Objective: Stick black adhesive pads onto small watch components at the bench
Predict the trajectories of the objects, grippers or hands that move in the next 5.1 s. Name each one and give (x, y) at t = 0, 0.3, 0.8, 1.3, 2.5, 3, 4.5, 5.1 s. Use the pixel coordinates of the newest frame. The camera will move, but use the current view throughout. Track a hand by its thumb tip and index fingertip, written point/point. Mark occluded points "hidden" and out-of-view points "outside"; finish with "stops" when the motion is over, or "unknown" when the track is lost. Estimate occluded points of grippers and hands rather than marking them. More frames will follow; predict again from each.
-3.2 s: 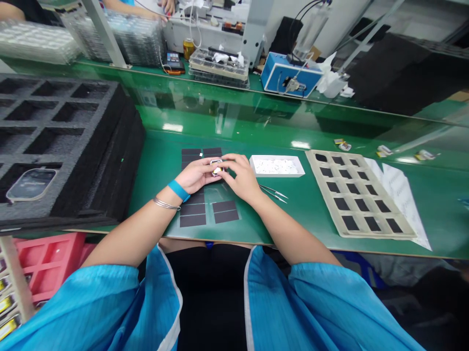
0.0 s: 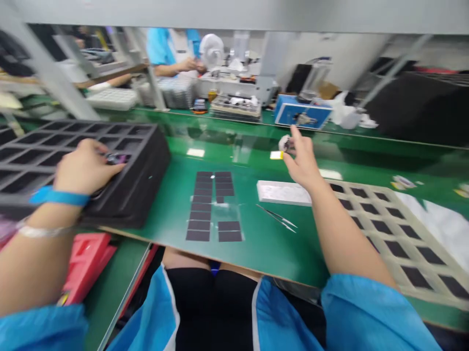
silver smartwatch case with battery: (287, 146) (242, 170) (227, 184) (222, 187) (225, 186) (222, 183) (216, 188) (215, 191)
left hand: (124, 162)/(107, 154) (123, 168)/(107, 150) (235, 196)/(240, 178) (227, 194)/(232, 181) (229, 195)/(227, 178) (222, 185)/(222, 173) (219, 187)/(217, 184) (217, 187)/(216, 185)
right hand: (281, 157)/(288, 126) (242, 182)/(248, 148) (227, 193)/(233, 170) (224, 196)/(223, 193) (231, 190)/(228, 192) (239, 187)/(241, 178) (228, 187)/(225, 185) (223, 199)/(224, 200)

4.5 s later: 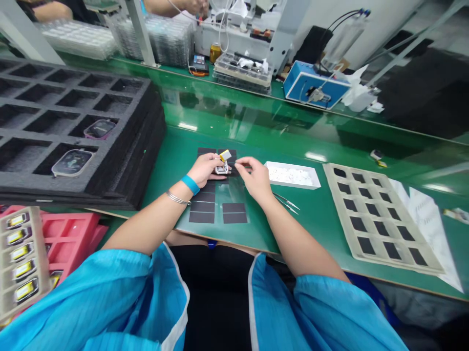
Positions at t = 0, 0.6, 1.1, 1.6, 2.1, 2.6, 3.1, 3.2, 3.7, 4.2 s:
silver smartwatch case with battery: (221, 167) (220, 170) (221, 169) (223, 171) (225, 175) stops
clear sheet of black adhesive pads: (233, 192) (233, 192) (234, 189) (239, 203) stops
left hand: (225, 165)/(223, 162) (222, 166)/(221, 163) (224, 166)/(223, 162) (228, 167)/(226, 161) (228, 173)/(227, 169) (230, 173)/(227, 169) (230, 173)/(227, 169) (230, 173)/(228, 168) (233, 175)/(231, 170) (233, 175)/(232, 171)
right hand: (235, 166)/(231, 164) (227, 178)/(227, 180) (236, 171)/(238, 175) (238, 170)/(239, 174) (232, 188)/(231, 188) (233, 187)/(233, 186) (235, 186)/(235, 190) (237, 181)/(238, 184) (233, 180)/(238, 176) (232, 180)/(238, 174)

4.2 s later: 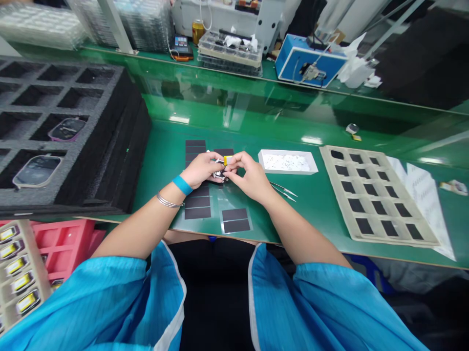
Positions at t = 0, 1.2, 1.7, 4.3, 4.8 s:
silver smartwatch case with battery: (219, 172) (222, 171) (224, 163) hidden hidden
silver smartwatch case with battery: (353, 129) (353, 129) (353, 129) (316, 104) (291, 109)
right hand: (225, 173)/(230, 166) (228, 166)/(227, 171) (225, 168)/(225, 159) (312, 99)/(314, 104) (296, 104)/(288, 102)

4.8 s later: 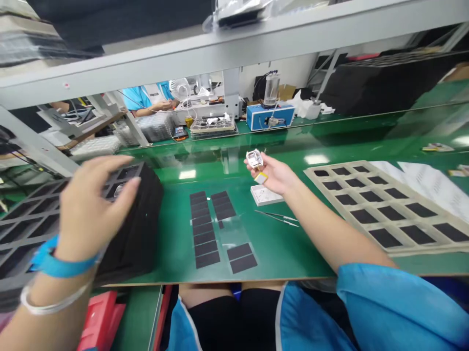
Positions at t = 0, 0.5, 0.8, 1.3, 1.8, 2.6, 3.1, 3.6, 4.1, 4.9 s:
silver smartwatch case with battery: (254, 159) (223, 200) (218, 199) (220, 199) (220, 199) (217, 200) (223, 209) (224, 206) (217, 200) (219, 209)
left hand: (144, 179)/(139, 158) (229, 206)/(229, 192) (225, 208)/(219, 191) (229, 211)/(215, 193) (224, 205)/(215, 192) (219, 204)/(216, 192) (227, 211)/(224, 198) (226, 209)/(222, 196) (219, 201)/(214, 195) (223, 205)/(220, 202)
right hand: (259, 154)/(251, 154) (226, 194)/(229, 199) (226, 201)/(228, 201) (226, 205)/(222, 206) (247, 191)/(243, 193) (267, 183)/(266, 187) (224, 204)/(223, 202) (225, 203)/(224, 196) (229, 197)/(230, 192) (225, 202)/(223, 193)

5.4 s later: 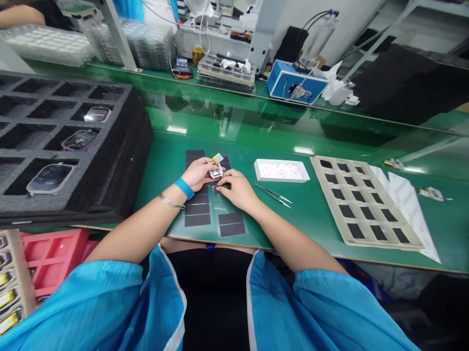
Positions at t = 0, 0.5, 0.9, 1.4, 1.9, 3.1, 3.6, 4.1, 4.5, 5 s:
silver smartwatch case with battery: (216, 171) (216, 172) (220, 178) (220, 178) (220, 178) (222, 171) (233, 178) (231, 178) (229, 177) (194, 139)
left hand: (220, 168)/(216, 164) (220, 168)/(216, 163) (227, 173)/(223, 168) (227, 174)/(224, 171) (227, 175)/(224, 171) (228, 174)/(231, 166) (237, 191)/(240, 172) (237, 189)/(239, 175) (237, 191)/(235, 177) (208, 145)/(200, 129)
right hand: (217, 188)/(217, 188) (219, 185)/(222, 188) (225, 176)/(232, 176) (225, 178)/(233, 171) (226, 176)/(231, 165) (224, 176)/(224, 166) (226, 196)/(220, 170) (220, 194)/(220, 170) (220, 187)/(219, 164) (232, 170)/(234, 154)

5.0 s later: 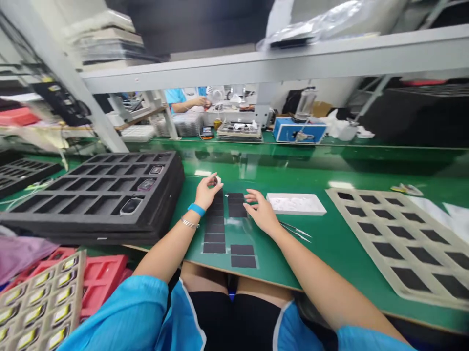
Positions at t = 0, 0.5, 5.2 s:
silver smartwatch case with battery: (213, 180) (191, 142) (160, 160)
left hand: (224, 184)/(218, 173) (199, 152)/(195, 133) (249, 212)/(247, 196)

